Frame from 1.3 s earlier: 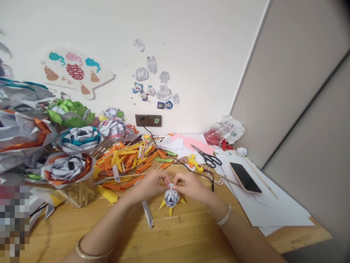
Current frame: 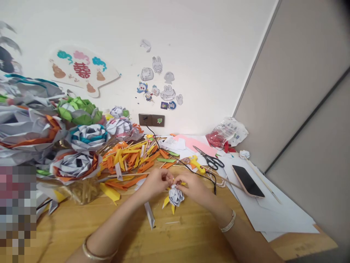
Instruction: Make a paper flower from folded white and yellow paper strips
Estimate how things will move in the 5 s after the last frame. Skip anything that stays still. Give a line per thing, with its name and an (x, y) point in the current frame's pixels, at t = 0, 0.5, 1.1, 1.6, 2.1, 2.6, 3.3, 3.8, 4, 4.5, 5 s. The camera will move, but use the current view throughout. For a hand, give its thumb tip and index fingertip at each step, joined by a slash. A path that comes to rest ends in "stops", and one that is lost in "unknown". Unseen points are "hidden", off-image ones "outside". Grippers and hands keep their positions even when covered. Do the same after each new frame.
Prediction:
white and yellow paper flower: (176, 195) (176, 195) (176, 193) (176, 176) (174, 165) (172, 168) (171, 170) (175, 171) (176, 174) (178, 173) (175, 176)
left hand: (173, 182)/(174, 185) (171, 181)/(171, 182) (171, 180)/(170, 182) (170, 173)/(166, 175) (169, 171)/(164, 170) (172, 169)/(168, 160) (172, 172)/(173, 168) unknown
right hand: (176, 184)/(173, 186) (177, 187)/(173, 193) (179, 189)/(171, 195) (179, 176)/(179, 171) (186, 163)/(181, 164) (180, 174)/(178, 162) (177, 175)/(175, 168) (181, 170)/(178, 167) (180, 171)/(178, 168) (183, 166)/(182, 166) (179, 170)/(179, 169)

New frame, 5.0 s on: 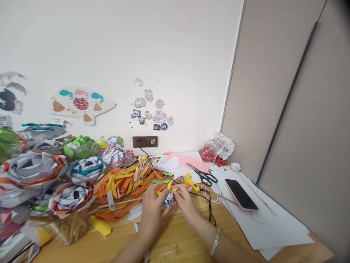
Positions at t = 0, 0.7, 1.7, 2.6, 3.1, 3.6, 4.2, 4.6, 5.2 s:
white and yellow paper flower: (169, 198) (168, 195) (166, 201) (169, 201) (175, 198) (175, 200) (172, 207) (171, 207) (171, 225)
left hand: (169, 200)/(170, 191) (171, 201)/(165, 182) (173, 208)/(167, 196) (172, 210)/(169, 193) (174, 208)/(173, 190) (170, 200)/(175, 190) (170, 197)/(171, 199) (170, 199)/(169, 200) (174, 212)/(169, 211)
right hand: (173, 191)/(173, 191) (174, 191)/(175, 192) (173, 197)/(174, 197) (172, 193)/(176, 193) (178, 191)/(177, 188) (175, 194)/(173, 191) (173, 197)/(174, 195) (173, 198)/(175, 196) (170, 213)/(173, 210)

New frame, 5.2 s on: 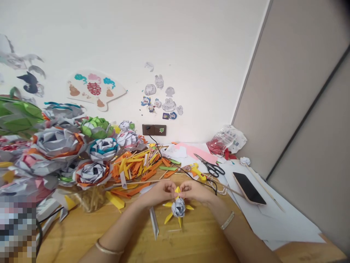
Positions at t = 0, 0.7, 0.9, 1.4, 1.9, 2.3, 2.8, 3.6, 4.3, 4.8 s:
white and yellow paper flower: (178, 207) (179, 196) (180, 182) (171, 182) (177, 189) (177, 189) (178, 190) (186, 187) (184, 190) (185, 193)
left hand: (181, 196)/(176, 195) (177, 187)/(174, 187) (175, 180)/(170, 184) (169, 174)/(167, 173) (176, 181)/(177, 178) (175, 181)/(175, 181) (176, 182)/(175, 182) (186, 179)/(179, 181) (185, 182)/(180, 185) (185, 186)/(182, 188)
right hand: (177, 196)/(180, 195) (180, 186)/(184, 185) (186, 175)/(189, 177) (183, 187)/(179, 184) (180, 182)/(177, 179) (180, 183)/(176, 178) (180, 182)/(179, 181) (182, 178)/(185, 178) (186, 186)/(188, 186) (186, 189)/(186, 186)

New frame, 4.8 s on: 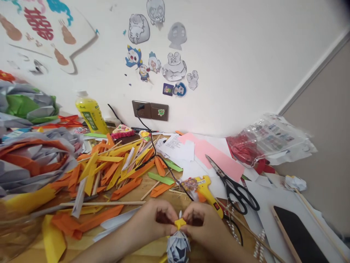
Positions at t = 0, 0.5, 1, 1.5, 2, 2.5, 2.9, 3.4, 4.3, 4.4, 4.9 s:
white and yellow paper flower: (178, 245) (178, 251) (175, 246) (168, 238) (168, 231) (174, 228) (178, 223) (180, 231) (178, 252) (180, 249) (182, 257)
left hand: (181, 235)/(175, 228) (172, 231)/(173, 240) (179, 214)/(178, 219) (177, 204)/(167, 215) (173, 203)/(169, 212) (178, 210)/(177, 201) (177, 211)/(180, 209) (178, 216)/(176, 218) (180, 229)/(172, 229) (176, 229)/(174, 230) (173, 234)/(173, 238)
right hand: (181, 232)/(182, 226) (183, 225)/(181, 234) (185, 222)/(177, 227) (183, 231)/(169, 230) (187, 231)/(178, 225) (187, 213)/(184, 214) (191, 214)/(185, 210) (189, 221)/(186, 222) (180, 229)/(189, 228) (183, 227)/(190, 230) (189, 234)/(183, 233)

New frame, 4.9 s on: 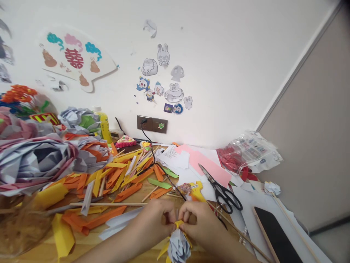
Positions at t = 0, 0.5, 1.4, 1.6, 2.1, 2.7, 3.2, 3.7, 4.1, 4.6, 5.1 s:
white and yellow paper flower: (178, 245) (179, 241) (173, 231) (173, 230) (181, 212) (187, 206) (179, 194) (181, 213) (180, 214) (184, 214) (179, 243)
left hand: (171, 227)/(171, 229) (179, 216)/(173, 218) (177, 208)/(169, 212) (175, 207)/(168, 212) (175, 195)/(168, 204) (177, 206)/(170, 208) (173, 198)/(165, 201) (176, 211)/(182, 208) (168, 192)/(175, 187) (182, 216)/(185, 206) (182, 230)/(173, 221)
right hand: (184, 227)/(179, 225) (180, 218)/(176, 224) (181, 228)/(171, 226) (179, 228)/(171, 224) (202, 192)/(192, 195) (191, 195)/(191, 194) (194, 189)/(191, 188) (190, 197)/(187, 193) (187, 203)/(185, 196) (187, 206)/(186, 201) (177, 224)/(183, 221)

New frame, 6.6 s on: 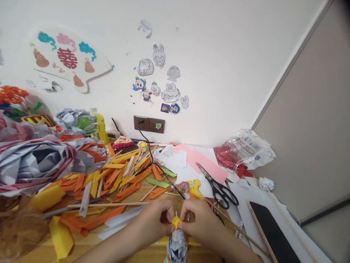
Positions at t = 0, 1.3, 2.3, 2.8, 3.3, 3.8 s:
white and yellow paper flower: (177, 244) (181, 243) (175, 240) (184, 231) (184, 234) (187, 231)
left hand: (175, 230)/(169, 225) (174, 229)/(172, 228) (182, 207)/(172, 213) (180, 225)/(179, 206) (174, 226)/(182, 207) (182, 220)/(177, 197)
right hand: (182, 226)/(183, 224) (185, 225)/(180, 224) (178, 222)/(173, 229) (188, 213)/(183, 215) (189, 216)/(185, 220) (190, 212)/(186, 216)

